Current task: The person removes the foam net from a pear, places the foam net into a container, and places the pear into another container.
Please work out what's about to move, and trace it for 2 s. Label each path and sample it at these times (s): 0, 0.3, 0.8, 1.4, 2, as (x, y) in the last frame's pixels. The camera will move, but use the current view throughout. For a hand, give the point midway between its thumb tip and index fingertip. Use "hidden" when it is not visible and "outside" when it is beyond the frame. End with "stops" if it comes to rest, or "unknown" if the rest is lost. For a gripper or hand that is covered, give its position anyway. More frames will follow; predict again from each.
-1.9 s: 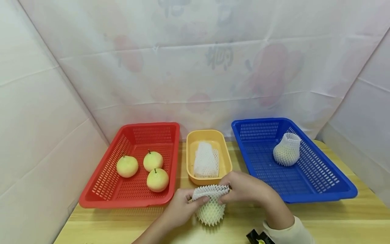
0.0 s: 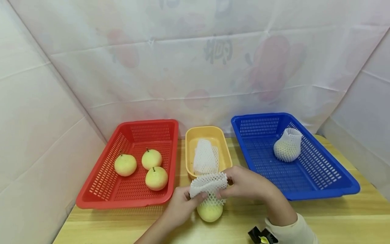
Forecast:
white foam net: (209, 189) (208, 186) (202, 180) (197, 170) (202, 128)
left hand: (211, 195) (210, 193) (211, 191) (217, 199) (218, 201)
right hand: (220, 197) (216, 193) (213, 179) (208, 165) (209, 122)

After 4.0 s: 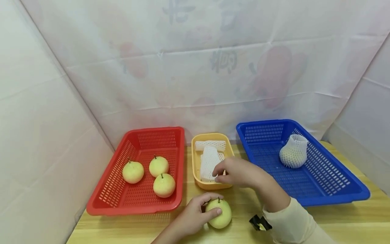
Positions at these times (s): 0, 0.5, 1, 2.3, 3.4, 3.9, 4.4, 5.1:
yellow pear: (219, 213) (220, 215) (220, 212) (206, 186) (168, 169) (145, 171) (140, 183) (141, 190)
left hand: (226, 207) (226, 208) (228, 212) (206, 181) (175, 165) (153, 169) (147, 185) (146, 185)
right hand: (218, 181) (222, 209) (222, 205) (207, 187) (168, 172) (162, 179) (170, 185) (171, 188)

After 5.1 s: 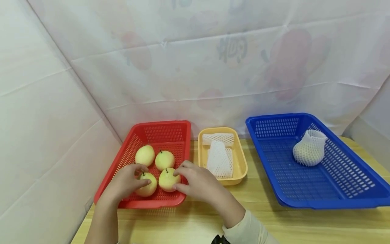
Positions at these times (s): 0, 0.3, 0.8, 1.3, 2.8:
yellow pear: (146, 184) (145, 185) (150, 177) (151, 175) (153, 169)
left hand: (151, 180) (150, 180) (151, 173) stops
right hand: (175, 184) (175, 184) (176, 184) (197, 175) (314, 143)

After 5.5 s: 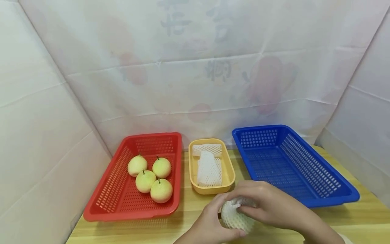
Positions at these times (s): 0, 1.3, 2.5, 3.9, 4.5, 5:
yellow pear: (237, 218) (224, 221) (224, 223) stops
white foam net: (236, 213) (223, 215) stops
left hand: (246, 216) (232, 214) stops
right hand: (235, 208) (221, 213) (231, 217) (222, 212) stops

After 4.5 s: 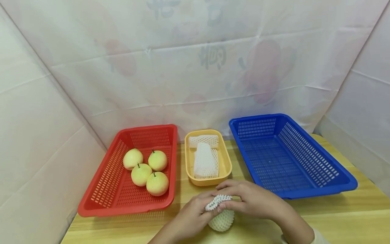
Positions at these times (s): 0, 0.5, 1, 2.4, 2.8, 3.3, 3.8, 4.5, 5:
right hand: (219, 204) (219, 204) (218, 202) (223, 208) (224, 208) (224, 208) (222, 207) (222, 211) (225, 210)

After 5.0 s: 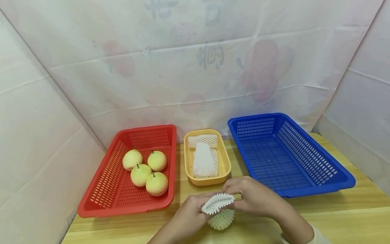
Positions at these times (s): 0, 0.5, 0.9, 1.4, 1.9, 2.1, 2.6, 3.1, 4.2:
white foam net: (219, 207) (218, 200) (218, 197) (217, 193) (217, 189) (218, 187) (214, 182) (212, 176) (210, 151)
left hand: (227, 208) (224, 203) (223, 202) (220, 199) (221, 200) (221, 201) (217, 196) (211, 186) (209, 152)
right hand: (223, 209) (224, 202) (226, 200) (226, 197) (225, 195) (226, 194) (225, 188) (225, 179) (220, 155)

